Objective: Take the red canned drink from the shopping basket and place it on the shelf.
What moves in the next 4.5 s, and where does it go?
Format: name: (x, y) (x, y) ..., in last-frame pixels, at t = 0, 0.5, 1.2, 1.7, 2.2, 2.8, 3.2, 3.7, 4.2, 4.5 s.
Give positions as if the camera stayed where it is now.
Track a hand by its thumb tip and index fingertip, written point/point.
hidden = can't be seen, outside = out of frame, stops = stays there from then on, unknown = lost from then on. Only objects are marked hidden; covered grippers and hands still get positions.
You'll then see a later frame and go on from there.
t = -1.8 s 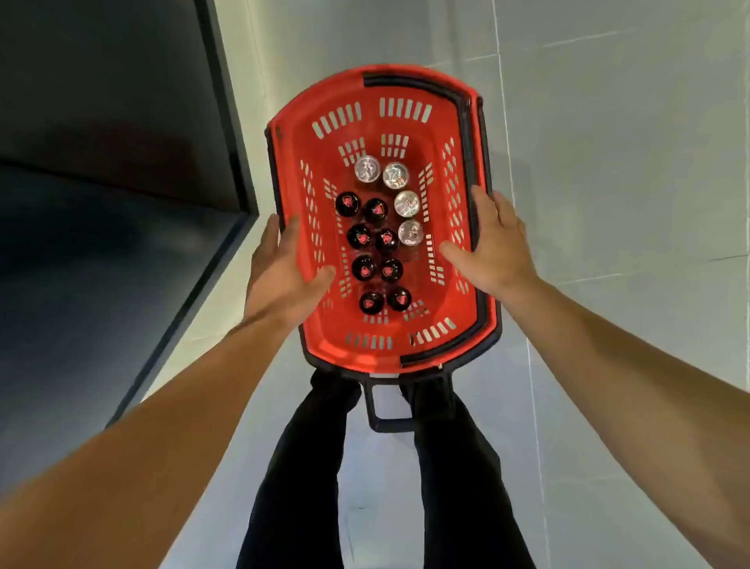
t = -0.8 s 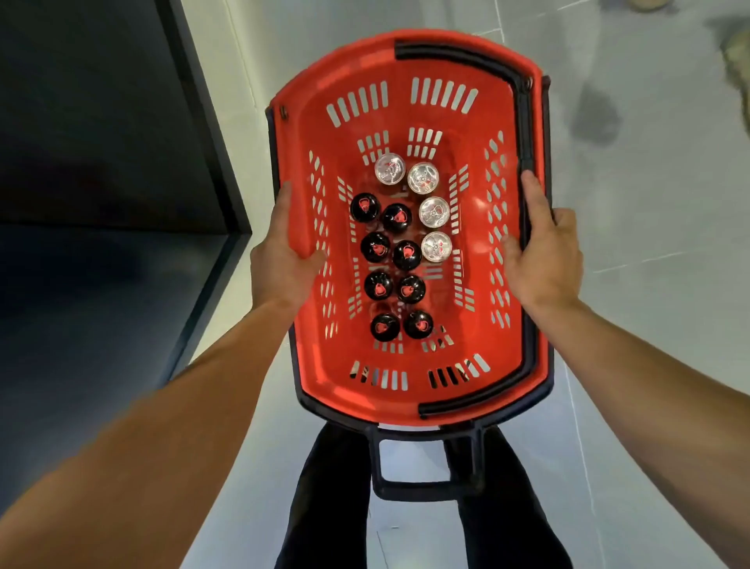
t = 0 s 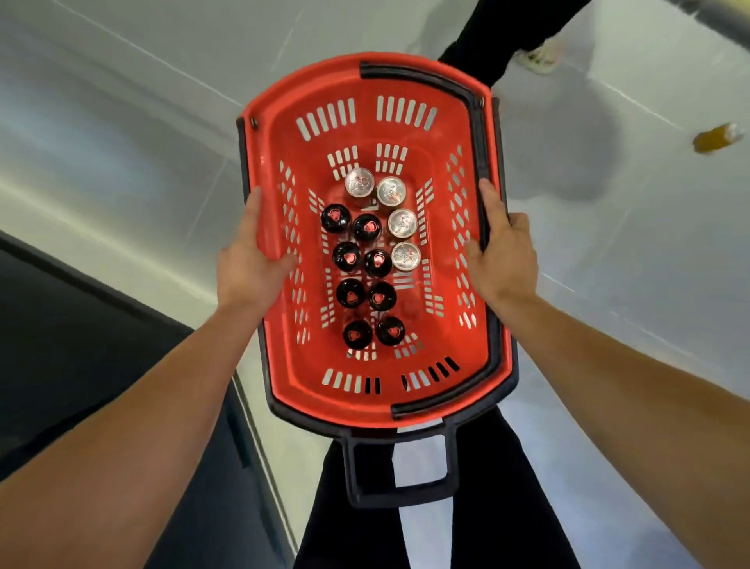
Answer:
red shopping basket: (377, 244) (557, 283) outside outside outside outside outside outside outside outside
left hand: (299, 245)/(255, 186) (521, 252)/(541, 173) outside outside outside outside outside outside outside outside
right hand: (470, 232)/(493, 178) (670, 336)/(730, 313) outside outside outside outside outside outside outside outside

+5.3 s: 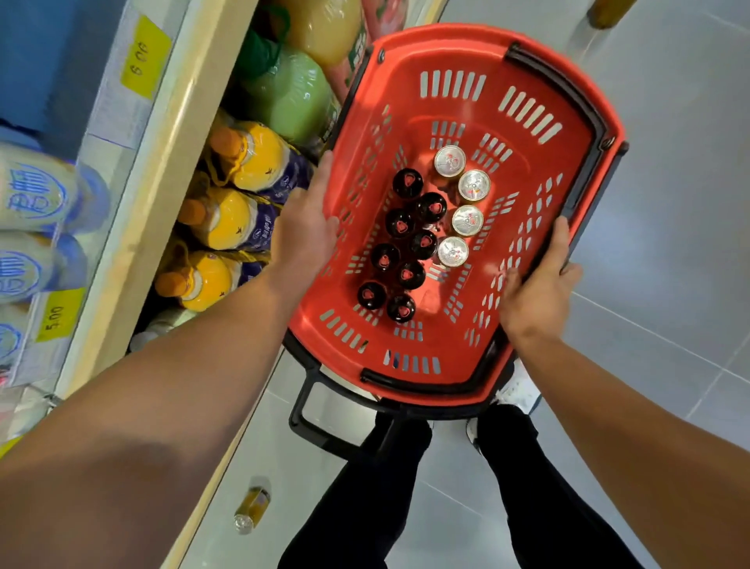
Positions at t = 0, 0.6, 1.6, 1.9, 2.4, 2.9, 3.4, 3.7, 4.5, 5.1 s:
red shopping basket: (445, 223) (427, 221) stops
red can with black lid: (408, 184) (408, 184) (408, 184) (408, 184) (406, 186) (408, 178) (409, 173) (412, 171) (379, 180) outside
red can with black lid: (400, 223) (400, 223) (400, 223) (400, 223) (394, 221) (395, 219) (388, 215) (376, 230) (318, 289) (162, 260)
left hand: (334, 219)/(320, 150) (377, 257)/(340, 205) (409, 241)/(374, 220) (400, 237)/(371, 207) (408, 228)/(375, 206) (412, 217)/(375, 204) (405, 216)/(371, 206) (375, 222)/(334, 211) (304, 272)/(235, 261) (31, 234)/outside
right hand: (518, 263)/(567, 218) (472, 251)/(495, 181) (429, 176)/(386, 166) (422, 180)/(380, 170) (427, 187)/(379, 189) (425, 185)/(401, 173) (422, 191)/(397, 167) (405, 171)/(381, 146) (347, 148)/(298, 104) outside

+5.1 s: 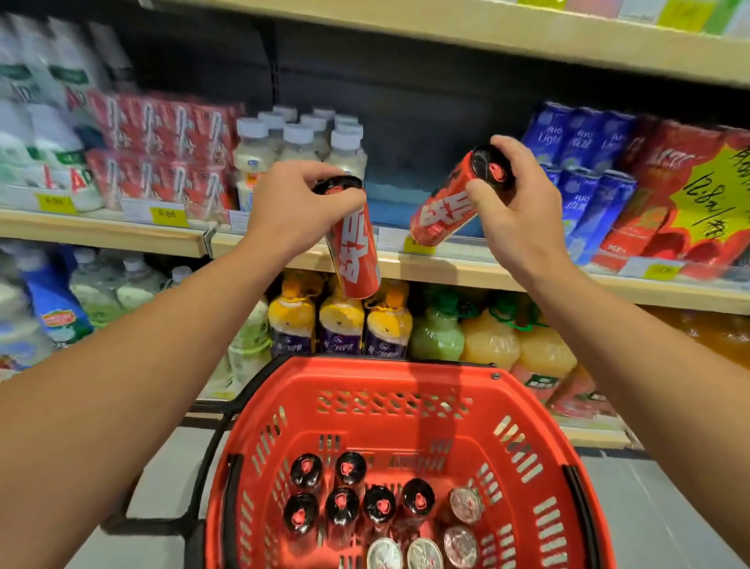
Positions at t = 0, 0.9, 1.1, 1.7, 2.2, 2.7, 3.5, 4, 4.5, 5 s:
red can with black lid: (459, 197) (411, 131) (407, 129) (406, 131) (399, 126) (390, 127) (400, 113) stops
red can with black lid: (350, 238) (357, 191) (353, 191) (354, 188) (349, 188) (345, 188) (414, 154) (447, 139) stops
left hand: (359, 189)/(348, 172) (370, 142)/(361, 135) (369, 137)/(354, 130) (367, 130)/(350, 123) (363, 130)/(349, 123) (357, 130)/(344, 122) (434, 113)/(416, 91) (470, 118)/(442, 110) (468, 134)/(465, 91) (470, 122)/(463, 88)
right hand: (474, 181)/(491, 140) (412, 117)/(424, 80) (406, 107)/(427, 81) (396, 135)/(435, 94) (386, 151)/(430, 87) (380, 154)/(421, 86) (464, 172)/(490, 101) (498, 194)/(518, 155) stops

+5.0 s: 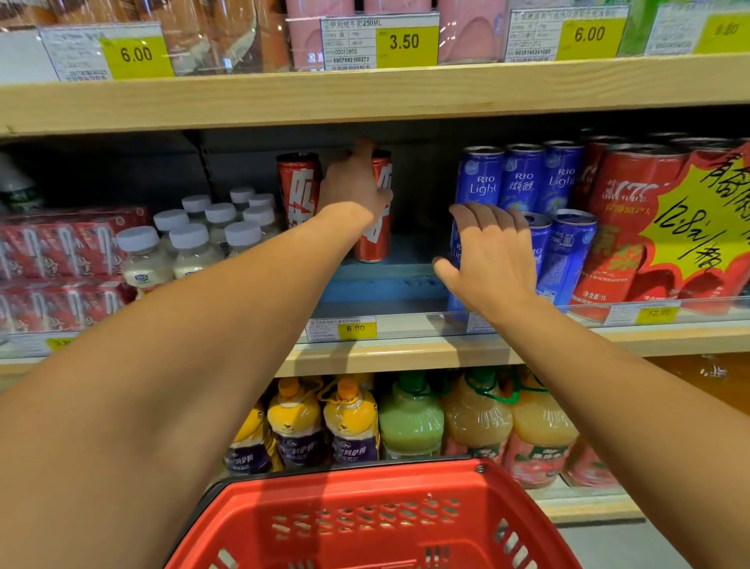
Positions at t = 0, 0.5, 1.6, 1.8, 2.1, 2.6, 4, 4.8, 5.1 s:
red can with black lid: (373, 208) (369, 207) (336, 206) (328, 206) (327, 206) (330, 206) hidden hidden hidden
left hand: (387, 184)/(372, 149) (384, 198)/(364, 150) (291, 238)/(273, 169) (290, 233)/(270, 168) (287, 232)/(264, 167) (287, 239)/(264, 198) outside/(327, 556) outside/(337, 568) outside
right hand: (438, 256)/(456, 209) (434, 252)/(453, 200) (347, 218)/(366, 144) (340, 217)/(359, 146) (338, 216)/(360, 145) (333, 227)/(369, 158) outside/(393, 547) outside/(397, 537) outside/(386, 546)

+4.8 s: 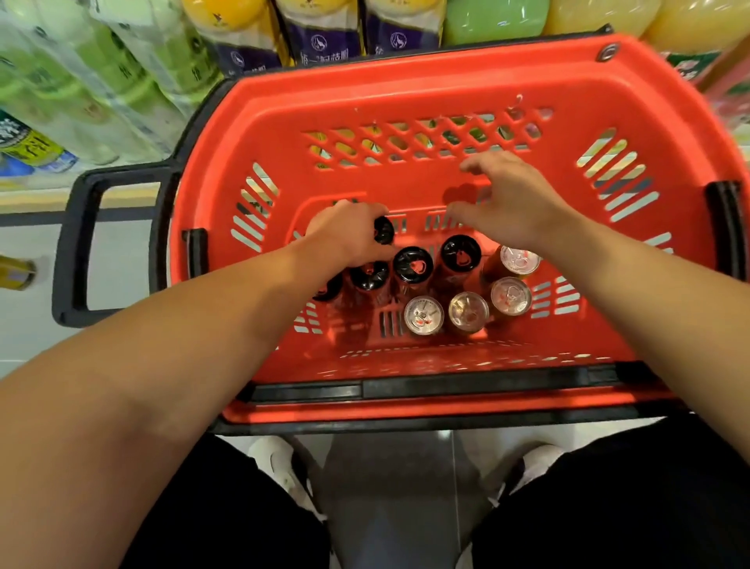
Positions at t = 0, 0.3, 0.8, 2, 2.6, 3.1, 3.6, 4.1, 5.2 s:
red can with black lid: (380, 231) (384, 226) (365, 183) (369, 207) (360, 197) (328, 64) outside hidden hidden
red can with black lid: (458, 258) (458, 258) (458, 258) (454, 235) (470, 208) (535, 44) hidden hidden hidden
left hand: (397, 251)/(385, 208) (395, 244)/(376, 216) (372, 183)/(363, 122) (383, 166)/(366, 137) (377, 160)/(354, 125) outside unknown
right hand: (448, 208)/(462, 165) (441, 211)/(449, 171) (445, 223)/(455, 190) (447, 240)/(445, 203) (472, 213)/(467, 156) (540, 57)/outside unknown

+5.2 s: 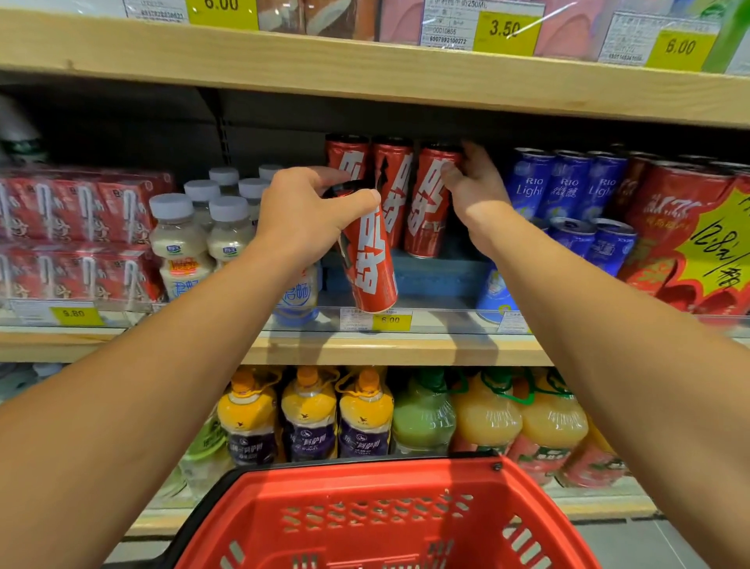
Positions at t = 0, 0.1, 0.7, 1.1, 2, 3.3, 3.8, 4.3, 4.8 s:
red can with black lid: (368, 249) (368, 248) (368, 248) (368, 249) (452, 222) (484, 209) (478, 204) stops
red can with black lid: (431, 202) (431, 201) (429, 199) (430, 198) (433, 227) stops
left hand: (377, 188)/(348, 168) (376, 187)/(349, 168) (379, 187)/(351, 169) (376, 189)/(348, 168) (482, 184)/(441, 151) (505, 187)/(503, 141) (499, 175)/(490, 136) (492, 174)/(485, 141) (480, 195)/(491, 140)
right hand: (443, 164)/(457, 141) (440, 167)/(459, 141) (421, 209)/(458, 140) (421, 207)/(460, 138) (512, 241)/(531, 188) (517, 259)/(538, 214) stops

